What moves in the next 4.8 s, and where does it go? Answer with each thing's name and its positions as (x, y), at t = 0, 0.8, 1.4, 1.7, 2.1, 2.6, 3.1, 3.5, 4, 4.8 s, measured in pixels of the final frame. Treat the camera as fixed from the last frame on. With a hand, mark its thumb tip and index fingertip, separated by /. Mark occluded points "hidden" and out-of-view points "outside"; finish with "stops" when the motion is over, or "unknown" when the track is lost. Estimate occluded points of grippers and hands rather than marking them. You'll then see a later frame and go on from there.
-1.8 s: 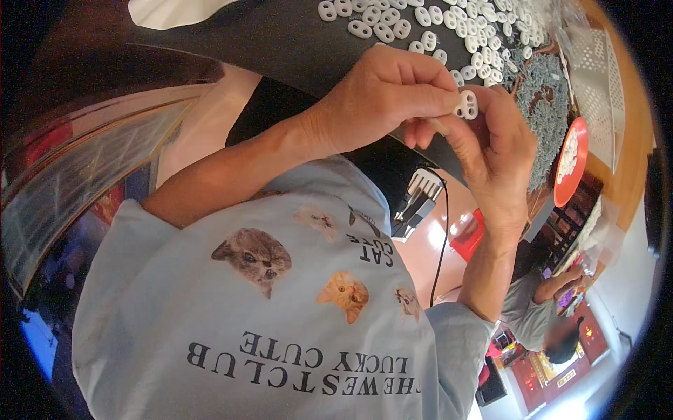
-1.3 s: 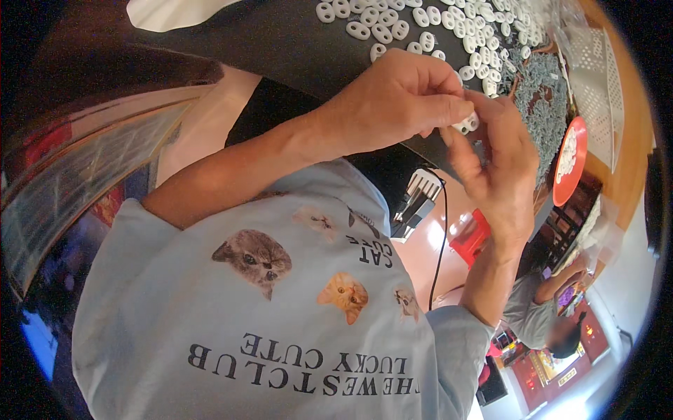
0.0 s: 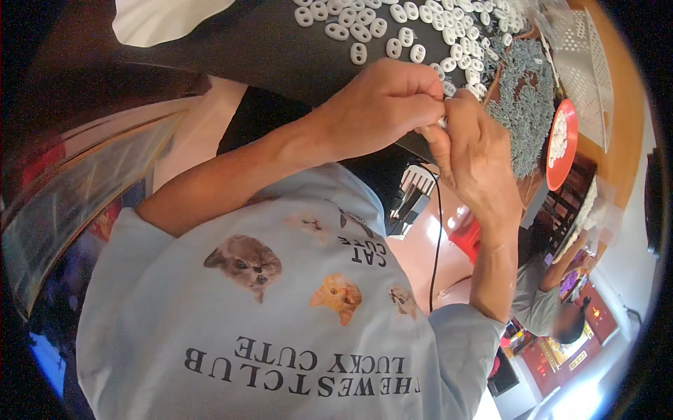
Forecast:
white oval cord lock shell: (443, 122) (440, 133) (446, 135) hidden hidden hidden hidden hidden hidden hidden
left hand: (441, 114)/(431, 123) (435, 119)/(422, 127) (441, 122)/(431, 131) (431, 129)/(417, 133) (430, 133)/(415, 136) (428, 132)/(416, 134) (429, 150)/(410, 144) (427, 155)/(404, 145) stops
right hand: (418, 127)/(448, 121) (411, 144)/(445, 124) (436, 138)/(456, 126) (562, 140)/(558, 140) (551, 118)/(553, 111) (486, 42)/(478, 22) (484, 72)/(485, 63) (463, 101)/(463, 85) (439, 70)/(441, 51) (424, 58)/(419, 37)

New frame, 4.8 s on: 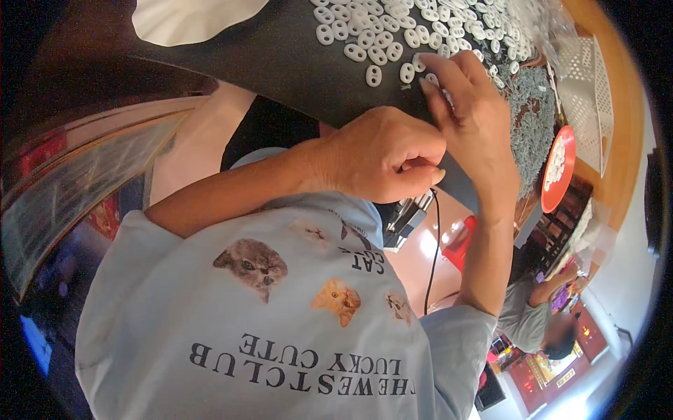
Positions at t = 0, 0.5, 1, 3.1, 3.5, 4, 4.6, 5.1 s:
white two-hole cord lock insert: hidden hidden hidden hidden hidden (483, 95) (451, 121) (437, 163)
left hand: (433, 177)/(408, 167) (432, 178)/(410, 167) (429, 179)/(408, 168) (431, 164)/(412, 162) (433, 165)/(413, 161) (446, 125)/(439, 128) (448, 127)/(447, 131) (431, 169)/(426, 164)
right hand: (436, 84)/(433, 64) (462, 99)/(460, 87) (486, 150)/(488, 141) (485, 61)/(489, 50) (485, 61)/(487, 51) (486, 107)/(488, 103) (461, 144)/(468, 125) (444, 171)/(451, 167)

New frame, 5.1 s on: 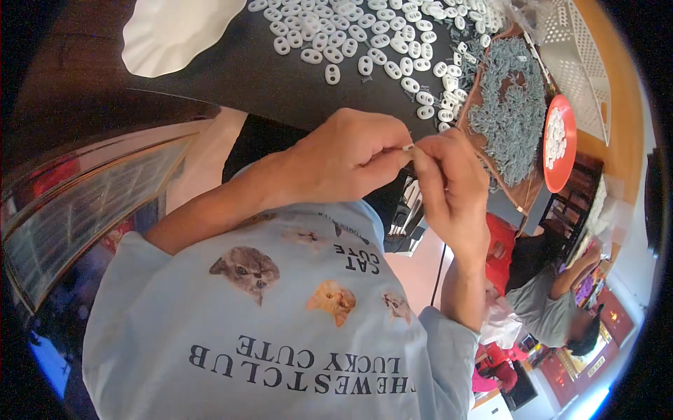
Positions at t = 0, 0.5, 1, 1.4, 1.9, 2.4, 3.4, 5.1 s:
white two-hole cord lock insert: (408, 148) (402, 124) (387, 111) (388, 110) (397, 103) (407, 106) (405, 111) (403, 112)
left hand: (402, 156)/(398, 152) (394, 122)/(393, 141) (375, 112)/(378, 132) (378, 108)/(392, 120) (392, 98)/(394, 120) (401, 100)/(417, 117) (398, 109)/(398, 132) (400, 111)/(398, 135)
right hand: (417, 156)/(423, 150) (453, 145)/(454, 136) (414, 142)/(427, 139) (417, 133)/(426, 128) (414, 113)/(421, 105) (433, 106)/(436, 110) (424, 109)/(428, 115) (416, 100)/(414, 111)

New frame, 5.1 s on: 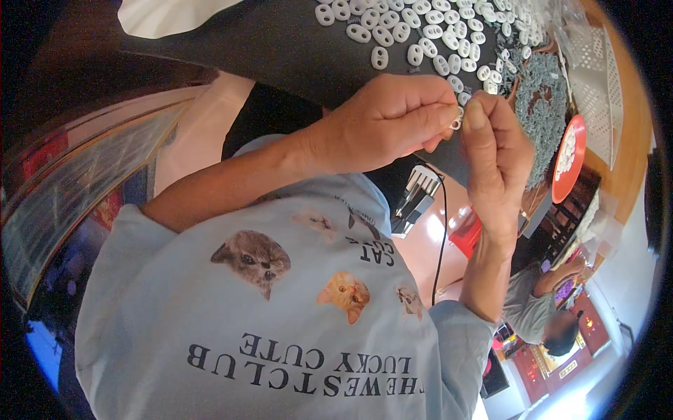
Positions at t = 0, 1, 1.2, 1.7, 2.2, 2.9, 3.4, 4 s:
right hand: (471, 108)/(461, 115) (467, 104)/(453, 107) (476, 109)/(465, 116) (462, 104)/(452, 112) (464, 102)/(455, 115) (473, 64)/(472, 53) (477, 52)/(475, 41) (468, 33)/(477, 21)

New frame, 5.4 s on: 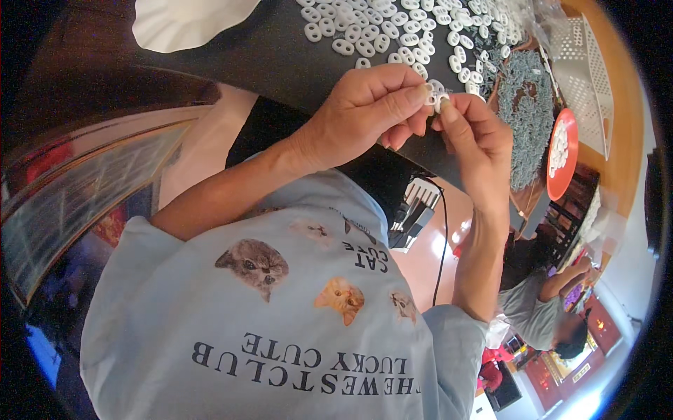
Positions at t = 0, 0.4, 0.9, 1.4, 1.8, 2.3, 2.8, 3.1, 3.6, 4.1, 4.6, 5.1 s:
white two-hole cord lock insert: (430, 96) (429, 95) (437, 100) (431, 97) (430, 101) (429, 97) (430, 96) (427, 107) (429, 112) (427, 120) (430, 117) (434, 113)
white oval cord lock shell: (442, 102) (440, 82) (440, 107) (433, 106) (432, 111) (433, 106) (441, 108) (447, 124) (447, 119) (448, 128) (445, 123) (442, 113)
left hand: (423, 93)/(425, 114) (423, 97)/(425, 116) (432, 104)/(436, 109) (425, 98)/(427, 109) (428, 105)/(427, 117) (425, 98)/(426, 113) (425, 98)/(432, 110) (422, 104)/(431, 116) (421, 111)/(425, 126) (422, 121)/(422, 131) (426, 119)/(425, 133) (429, 116)/(424, 127)
right hand: (443, 109)/(434, 107) (443, 85)/(438, 92) (444, 107)/(436, 118) (437, 122)/(437, 124) (448, 119)/(446, 117) (435, 121)/(437, 129) (444, 114)/(439, 117) (463, 110)/(455, 113) (455, 108)/(446, 113) (451, 119)/(446, 120) (450, 114)/(445, 116) (448, 102)/(439, 107)

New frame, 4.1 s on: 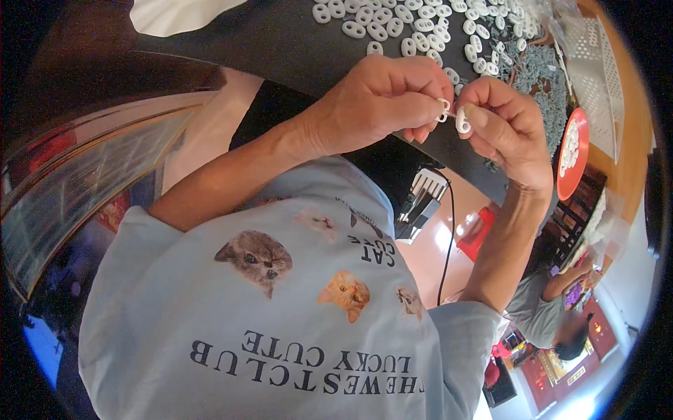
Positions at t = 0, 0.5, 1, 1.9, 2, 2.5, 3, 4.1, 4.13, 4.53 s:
white two-hole cord lock insert: (443, 110) (447, 107) (450, 103) (449, 97) (449, 95) (444, 113) (444, 116) hidden hidden hidden
white oval cord lock shell: (464, 120) (462, 114) (459, 103) (455, 93) (459, 90) (454, 110) (452, 113) (442, 111) (441, 112) (434, 115)
left hand: (438, 111)/(438, 121) (442, 108)/(440, 123) (445, 106)/(439, 117) (440, 94)/(444, 114) (438, 92)/(444, 110) (443, 94)/(448, 103) (446, 102)/(440, 108) (437, 101)/(432, 112) (436, 102)/(432, 112) (430, 103)/(423, 113)
right hand: (467, 110)/(461, 111) (467, 105)/(461, 106) (466, 92)/(455, 97) (458, 93)/(457, 93) (444, 104)/(454, 94) (436, 121)/(454, 92) (438, 124)/(456, 98) (430, 115)/(445, 110) (428, 116)/(444, 110) (421, 117)/(436, 106)

